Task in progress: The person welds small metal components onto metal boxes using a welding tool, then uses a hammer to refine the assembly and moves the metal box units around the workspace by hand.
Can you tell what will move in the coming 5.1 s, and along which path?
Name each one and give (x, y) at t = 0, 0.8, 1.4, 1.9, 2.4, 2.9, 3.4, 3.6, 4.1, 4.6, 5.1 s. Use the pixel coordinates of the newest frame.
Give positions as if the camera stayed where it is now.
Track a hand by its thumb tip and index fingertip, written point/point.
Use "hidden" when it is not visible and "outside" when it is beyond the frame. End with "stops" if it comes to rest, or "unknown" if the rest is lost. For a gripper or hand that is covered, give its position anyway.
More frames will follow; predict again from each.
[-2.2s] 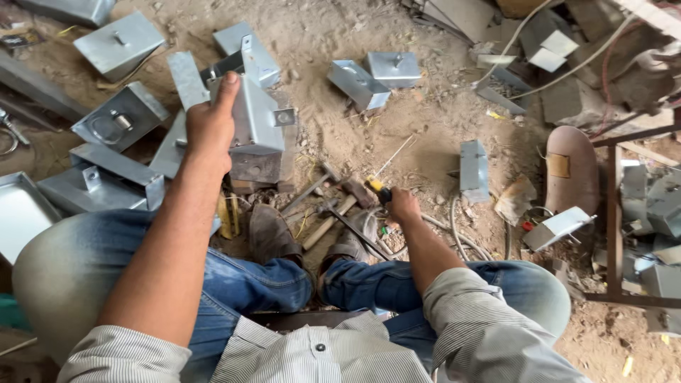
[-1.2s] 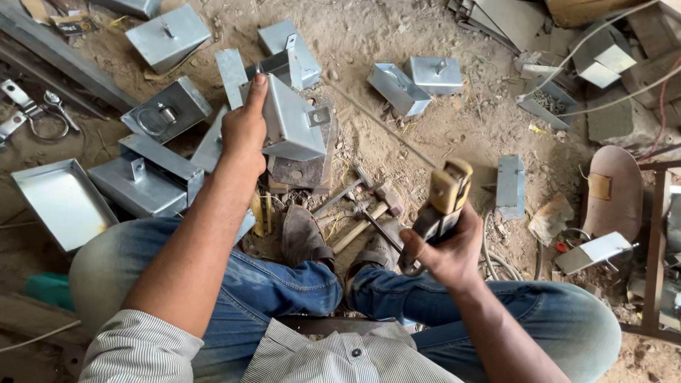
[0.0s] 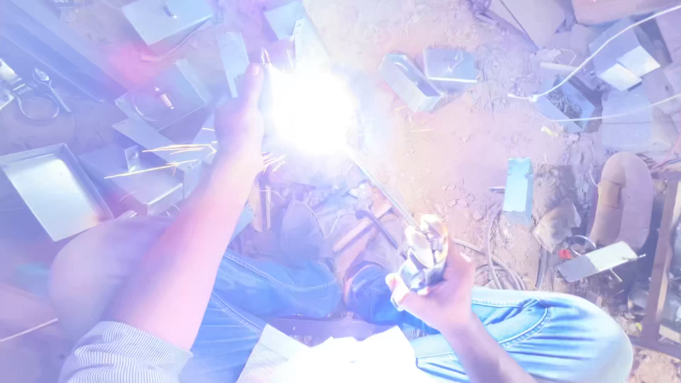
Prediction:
galvanized metal box with tab: (293, 112) (290, 115) (290, 114) (293, 115) (291, 116) (290, 116) (288, 115) (289, 115) (290, 115) (277, 116) (280, 127)
yellow and black welding electrode holder: (424, 255) (432, 252) (422, 248) (423, 251) (437, 253) (424, 253) (420, 253) (429, 250) (450, 244) (452, 236) (451, 237)
left hand: (253, 69)/(252, 91) (253, 68)/(262, 90) (251, 69)/(267, 90) (253, 73)/(264, 96) (250, 73)/(259, 85) (249, 75)/(263, 96) (249, 74)/(264, 106) (249, 68)/(259, 67) (249, 73)/(264, 96) (218, 77)/(239, 93) (215, 99)/(246, 109)
right hand: (392, 277)/(412, 237) (398, 272)/(417, 250) (388, 273)/(408, 237) (390, 276)/(416, 225) (398, 276)/(420, 257) (389, 279)/(411, 250) (389, 279)/(410, 233) (393, 278)/(415, 238) (413, 267)/(433, 245) (417, 256)/(433, 234) (415, 255)/(429, 235)

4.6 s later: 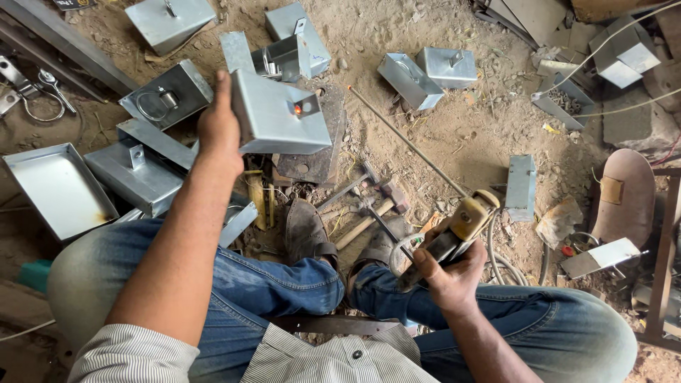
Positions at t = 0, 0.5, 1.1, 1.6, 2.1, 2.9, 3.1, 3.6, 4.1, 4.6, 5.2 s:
galvanized metal box with tab: (279, 113) (282, 125) (279, 131) (274, 136) (275, 136) (273, 137) (273, 135) (275, 137) (289, 121) (296, 120) (300, 120)
yellow and black welding electrode holder: (455, 234) (454, 235) (397, 236) (398, 239) (389, 236) (388, 235) (408, 239) (420, 237) (411, 240) stops
left hand: (220, 73)/(242, 90) (217, 96)/(249, 106) (236, 122)/(250, 136) (238, 128)/(247, 139) (238, 123)/(246, 132) (233, 126)/(244, 139) (235, 126)/(243, 141) (236, 126)/(245, 136) (219, 120)/(251, 112) (229, 121)/(257, 121) (231, 124)/(253, 132)
right hand: (420, 254)/(436, 232) (417, 252)/(432, 233) (369, 259)/(381, 242) (366, 264)/(377, 245) (360, 261)/(373, 240) (359, 263)/(372, 240) (374, 258)/(387, 240) (384, 259)/(399, 238) (376, 258)/(397, 227) (374, 261)/(392, 233) (374, 260)/(392, 239)

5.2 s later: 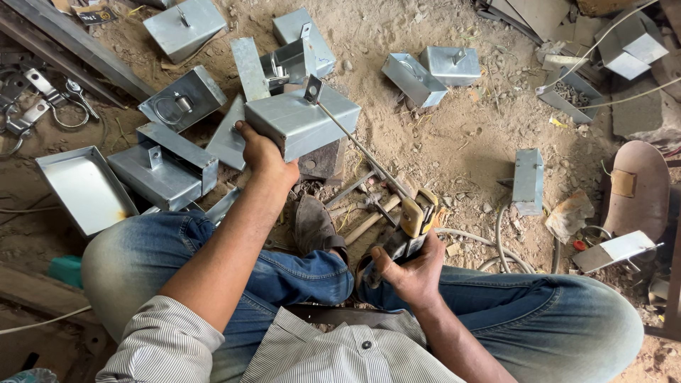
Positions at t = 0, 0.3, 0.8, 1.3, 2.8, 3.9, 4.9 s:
galvanized metal box with tab: (302, 121) (301, 122) (300, 124) (300, 123) (302, 90) hidden (305, 103)
yellow and black welding electrode holder: (411, 228) (409, 228) (410, 231) (408, 230) (442, 227) (414, 213) (408, 216)
left hand: (236, 127)/(258, 134) (236, 128)/(262, 129) (233, 127)/(262, 122) (231, 126)/(259, 120) (226, 75)/(250, 71) (261, 107)/(270, 117) (268, 102)/(267, 122)
right hand: (376, 251)/(393, 231) (378, 251)/(392, 240) (375, 253)/(393, 231) (373, 254)/(394, 240) (397, 244)/(420, 227) (380, 239)/(399, 223) (375, 240)/(396, 228)

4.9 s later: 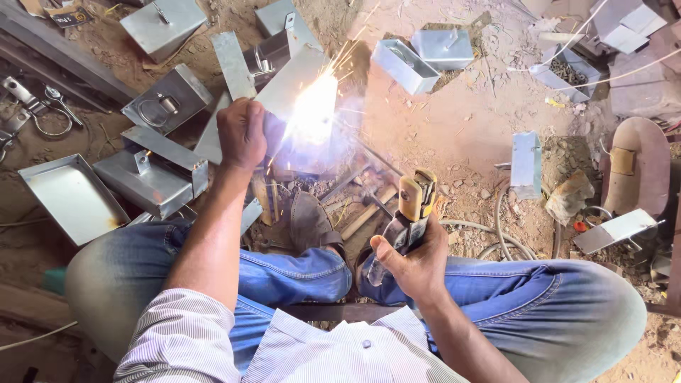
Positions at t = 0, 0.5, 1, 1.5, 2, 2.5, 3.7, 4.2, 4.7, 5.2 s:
galvanized metal box with tab: (295, 98) (296, 96) (294, 96) (295, 94) (296, 93) (296, 92) (302, 108) (311, 108) (306, 110) (306, 110)
yellow and black welding electrode holder: (409, 213) (432, 212) (420, 214) (414, 211) (410, 211) (440, 207) (440, 210) (417, 212) (415, 205) (411, 209)
left hand: (255, 99)/(256, 120) (258, 101)/(257, 118) (256, 100)/(258, 119) (254, 100)/(255, 123) (259, 99)/(260, 118) (260, 98)/(259, 117) (259, 91)/(268, 89) (270, 90)/(255, 84) (403, 288)/(392, 245) (389, 284)/(386, 251)
right hand: (375, 240)/(397, 225) (389, 237)/(410, 225) (382, 240)/(404, 221) (378, 241)/(399, 218) (376, 240)/(395, 224) (401, 230)/(420, 221) (394, 229)/(415, 221) (381, 237)/(402, 207) (380, 232)/(398, 216) (377, 238)/(398, 217)

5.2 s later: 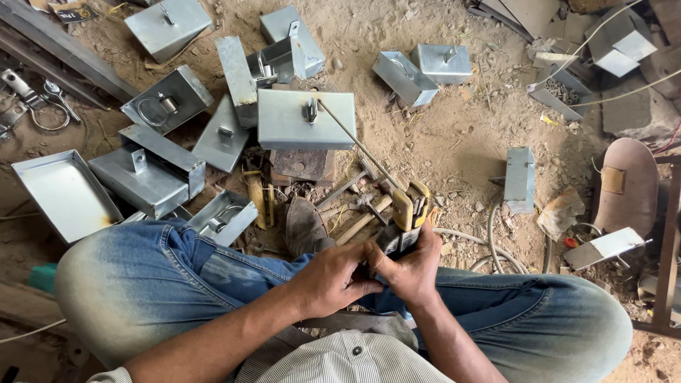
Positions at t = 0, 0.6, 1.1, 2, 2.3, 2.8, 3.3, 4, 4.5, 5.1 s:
yellow and black welding electrode holder: (404, 218) (406, 221) (406, 221) (411, 222) (410, 224) (408, 222) (406, 221) (416, 223) stops
left hand: (381, 291)/(379, 259) (381, 292)/(379, 257) (381, 293)/(380, 263) (380, 293)/(382, 257) (381, 294)/(381, 259) (380, 294)/(382, 259) (378, 293)/(389, 244) (381, 288)/(385, 250) (379, 282)/(376, 260) (378, 279)/(379, 252)

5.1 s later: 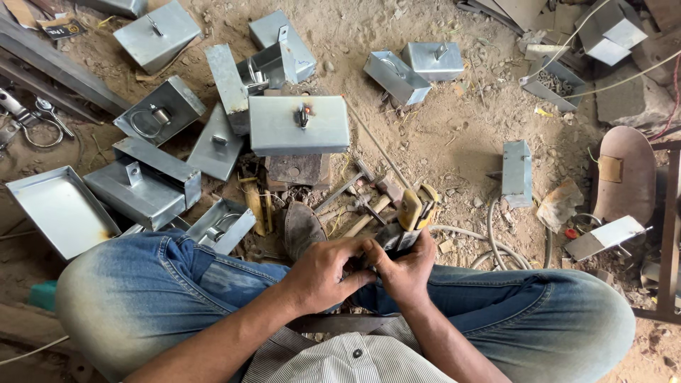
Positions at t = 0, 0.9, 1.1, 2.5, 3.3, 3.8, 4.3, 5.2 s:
yellow and black welding electrode holder: (410, 220) (408, 222) (407, 223) (418, 216) (435, 203) (436, 199) (436, 212) (436, 212)
small chipping hammer with dark metal handle: (376, 216) (376, 216) (376, 216) (376, 216) (376, 216) (376, 216) (377, 215) (378, 188)
left hand: (372, 279)/(372, 252) (370, 270)/(371, 247) (367, 265)/(370, 242) (367, 261)/(369, 246) (363, 249)/(357, 245) (354, 237)/(337, 237) (342, 219)/(335, 219) (205, 102)/(200, 97)
right hand: (368, 241)/(390, 219) (369, 241)/(390, 224) (366, 238)/(391, 217) (416, 198)/(407, 208) (445, 183)/(436, 191) (437, 187)/(458, 184) (384, 217)/(389, 214) (381, 194)/(378, 197)

